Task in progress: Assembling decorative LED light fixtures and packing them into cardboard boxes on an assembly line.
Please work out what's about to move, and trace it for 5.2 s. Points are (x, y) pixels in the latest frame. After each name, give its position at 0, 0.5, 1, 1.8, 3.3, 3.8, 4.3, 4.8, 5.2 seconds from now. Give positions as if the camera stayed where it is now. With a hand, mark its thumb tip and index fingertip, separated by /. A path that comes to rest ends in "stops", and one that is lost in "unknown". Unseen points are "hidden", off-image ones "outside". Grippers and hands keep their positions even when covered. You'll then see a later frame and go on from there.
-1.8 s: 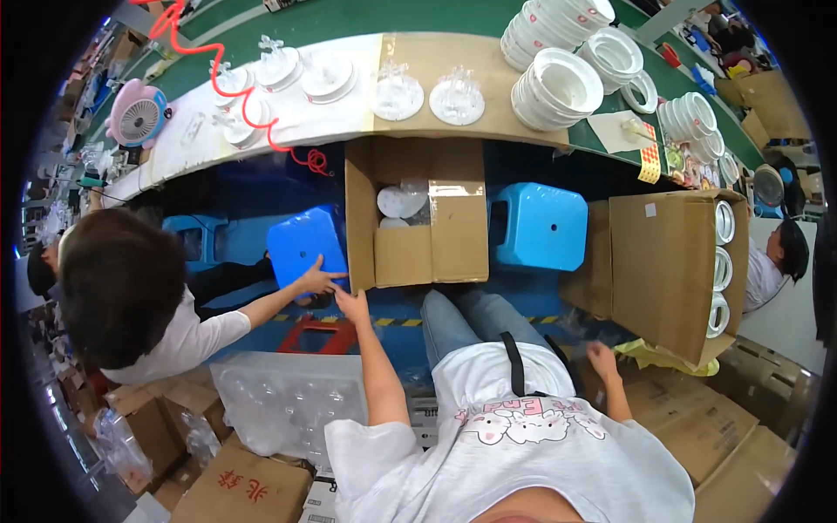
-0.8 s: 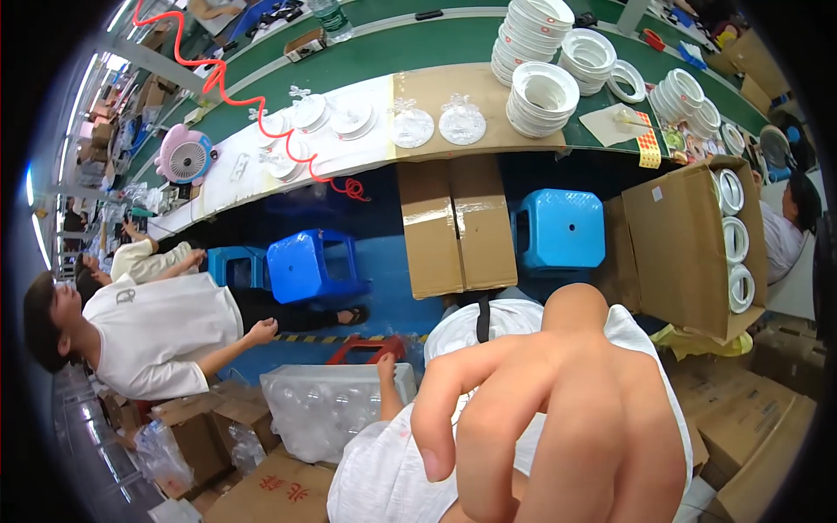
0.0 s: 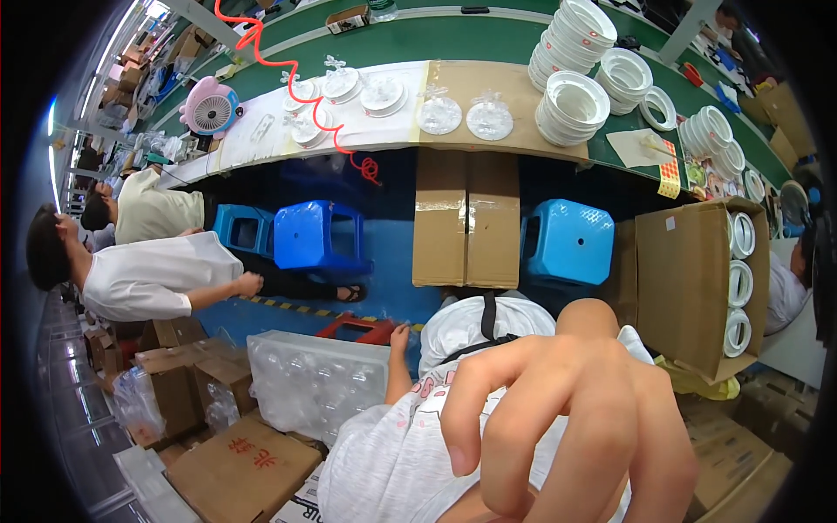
white plastic ring base: (577, 99) (577, 99) (577, 99) (586, 104) (343, 201) (319, 246) (332, 230) (372, 246) (398, 261)
left hand: (409, 324)/(407, 322) (413, 331)/(412, 330) (410, 321)/(408, 320) (400, 334)/(401, 335) (323, 236)/(320, 219) (296, 272)/(294, 261) (311, 255)/(308, 245) (372, 255)/(359, 247) (411, 267)/(399, 263)
right hand: outside (491, 243)/(485, 240) (568, 341)/(569, 343) (587, 137)/(588, 125) (555, 381)/(548, 370) (542, 414)/(546, 404) (543, 400)/(544, 396) (577, 387)/(582, 389) (520, 232)/(535, 236)

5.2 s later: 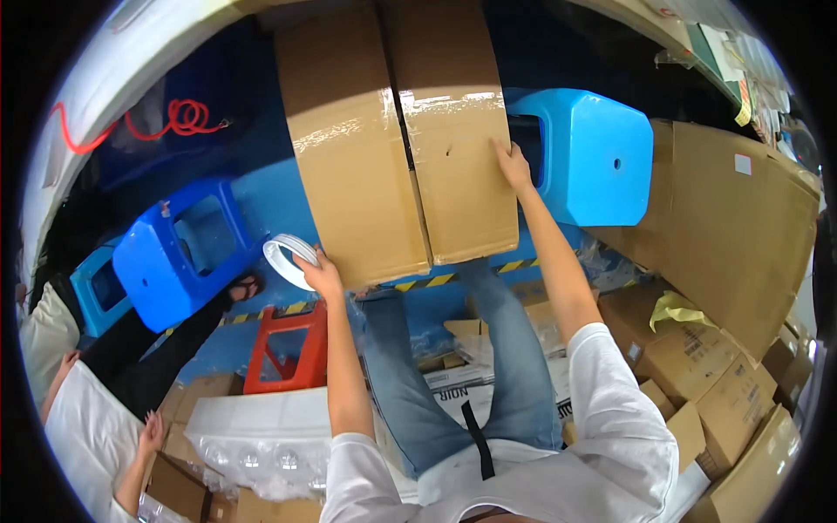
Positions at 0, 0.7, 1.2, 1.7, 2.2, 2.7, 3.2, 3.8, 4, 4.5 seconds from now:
taped brown cardboard box: (403, 150) (392, 201) (396, 221) (404, 231) stops
white plastic ring base: (293, 261) (306, 316) (312, 342) (393, 374) (381, 404) (399, 475) (437, 517) hidden hidden hidden
left hand: (318, 250)/(294, 249) (330, 313)/(322, 315) (332, 332)/(325, 334) (425, 367)/(414, 368) (405, 406)/(387, 407) (385, 509)/(374, 493) outside outside outside outside
right hand: (493, 141)/(512, 139) (487, 229)/(492, 225) (482, 259)/(491, 257) (570, 236)/(564, 227) (623, 318)/(620, 306) unknown

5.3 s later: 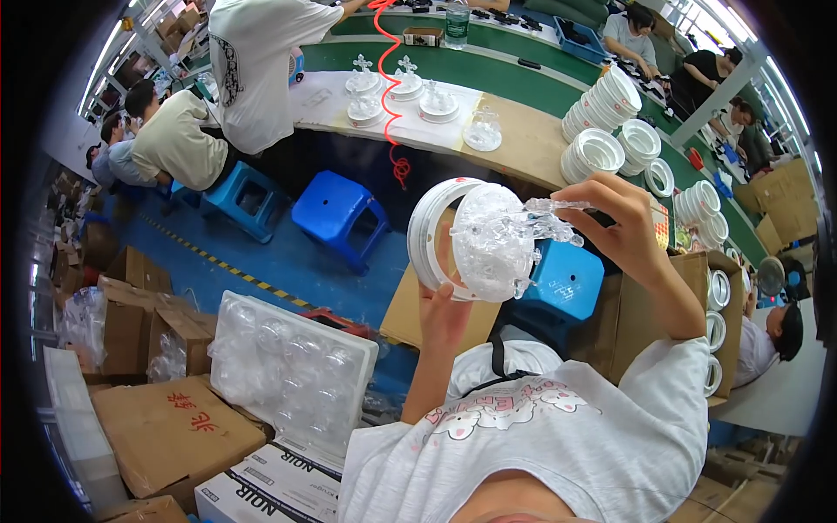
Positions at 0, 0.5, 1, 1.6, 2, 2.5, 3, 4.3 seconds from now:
white plastic ring base: (455, 239) (466, 241) (475, 249) (469, 265) (458, 260) (461, 274) (426, 276) (524, 339)
clear cross ornament on white disc: (497, 241) (487, 240) (483, 246) (473, 254) (462, 258) (495, 280) (466, 300) (533, 343)
left hand: (452, 288)/(429, 237) (461, 289)/(442, 247) (452, 290)/(448, 253) (445, 291)/(448, 258) (433, 302)/(430, 262) (463, 315)/(449, 279) (452, 328)/(422, 282) (544, 393)/(500, 352)
right hand: (568, 213)/(566, 199) (549, 221)/(545, 206) (523, 223)/(524, 210) (510, 240)/(490, 156) (537, 256)/(529, 187) (547, 266)/(524, 248) (528, 298)/(520, 283) (613, 349)/(598, 345)

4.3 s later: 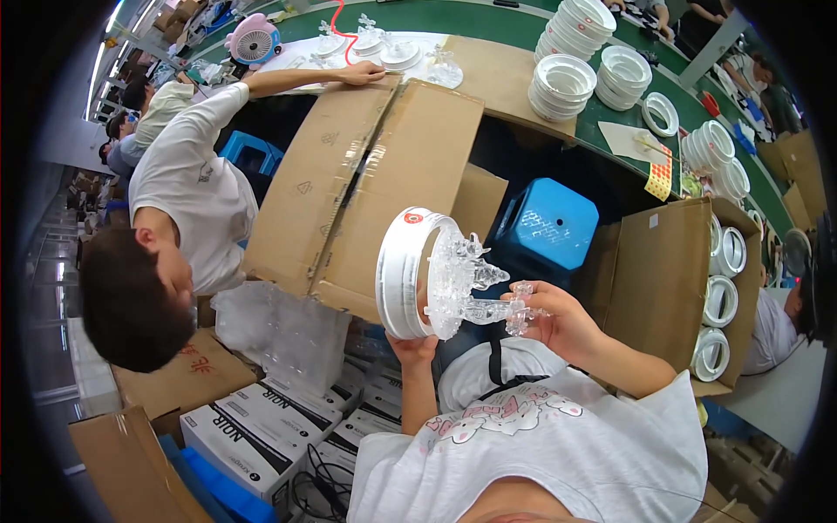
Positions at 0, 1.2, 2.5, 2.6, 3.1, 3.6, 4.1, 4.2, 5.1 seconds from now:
white plastic ring base: (417, 273) (348, 283) (277, 278) (279, 272) (268, 271) (262, 288) (251, 269) (251, 267) (225, 281)
clear cross ornament on white disc: (458, 282) (354, 283) (280, 280) (283, 273) (271, 271) (263, 288) (252, 269) (251, 267) (223, 282)
large cardboard box of ornaments: (366, 190) (366, 190) (366, 190) (388, 200) (411, 200) (421, 203) (441, 202) (444, 200) (432, 197)
left hand: (434, 337)/(395, 287) (326, 310)/(336, 289) (253, 303)/(267, 286) (254, 299)/(269, 280) (247, 297)/(259, 280) (242, 310)/(253, 294) (233, 290)/(241, 277) (232, 288)/(241, 275) (204, 307)/(212, 298)
right hand: (528, 295)/(515, 288) (412, 286)/(408, 260) (443, 267)/(472, 251) (430, 264)/(445, 245) (460, 252)/(482, 247) (433, 233)/(438, 212) (369, 225)/(385, 210) (372, 220)/(388, 206) (364, 213)/(382, 200)

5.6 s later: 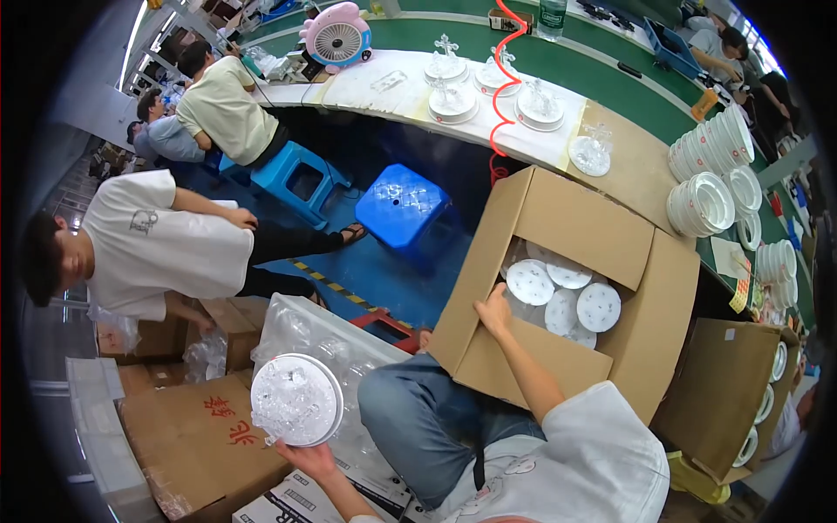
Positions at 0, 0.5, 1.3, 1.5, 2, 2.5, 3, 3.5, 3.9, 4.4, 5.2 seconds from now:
white plastic ring base: (299, 400) (257, 352) (304, 170) (297, 168) (314, 123) (344, 97) (390, 86) (397, 91) (400, 98) (412, 91) (413, 92)
clear cross ornament on white disc: (293, 400) (248, 348) (301, 164) (294, 163) (315, 122) (357, 93) (392, 78) (399, 90) (406, 101) (412, 88) (416, 89)
large cardboard box of ornaments: (565, 294) (572, 300) (572, 317) (575, 320) (557, 297) (578, 295) stops
left hand: (274, 437)/(273, 414) (228, 388)/(230, 366) (276, 176)/(292, 171) (270, 175)/(286, 170) (289, 134)/(305, 128) (348, 117)/(345, 104) (389, 98)/(383, 92) (407, 126)/(402, 133) (402, 124)/(382, 108) (406, 112)/(387, 99) (418, 110)/(389, 93)
right hand: (480, 301)/(497, 290) (474, 300)/(493, 289) (495, 330)/(519, 321) (495, 332)/(519, 323) (485, 278)/(509, 268) (386, 83)/(390, 91) (403, 64)/(412, 64) (409, 83)/(405, 75) (426, 70)/(435, 53) (447, 82)/(455, 70) (415, 65)/(423, 67)

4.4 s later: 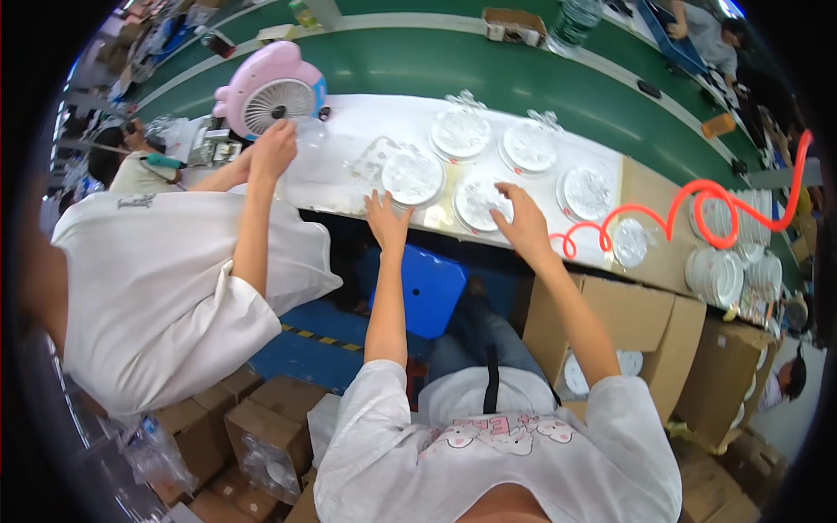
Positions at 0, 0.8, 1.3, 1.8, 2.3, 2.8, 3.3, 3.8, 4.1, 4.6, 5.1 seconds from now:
clear cross ornament on white disc: (485, 200) (485, 200) (485, 200) (485, 200) (485, 200) (485, 200) (483, 208) (488, 201) (494, 213) (478, 228) (510, 195)
left hand: (413, 209)/(381, 192) (429, 207)/(384, 187) (433, 213)/(385, 192) (431, 213)/(383, 192) (433, 212)/(384, 191) (429, 214)/(381, 193) (500, 245)/(454, 210) (503, 235)/(462, 205) (490, 231)/(458, 204) (461, 228)/(484, 213) (479, 226)/(455, 207)
right hand: (496, 212)/(502, 188) (418, 148)/(427, 145) (420, 150)/(428, 150) (417, 157)/(423, 157) (428, 157)/(430, 153) (413, 163)/(425, 150) (492, 218)/(490, 198) (499, 202)/(495, 193) (515, 201)/(518, 194) (510, 212)/(524, 203) (527, 174)/(531, 167)

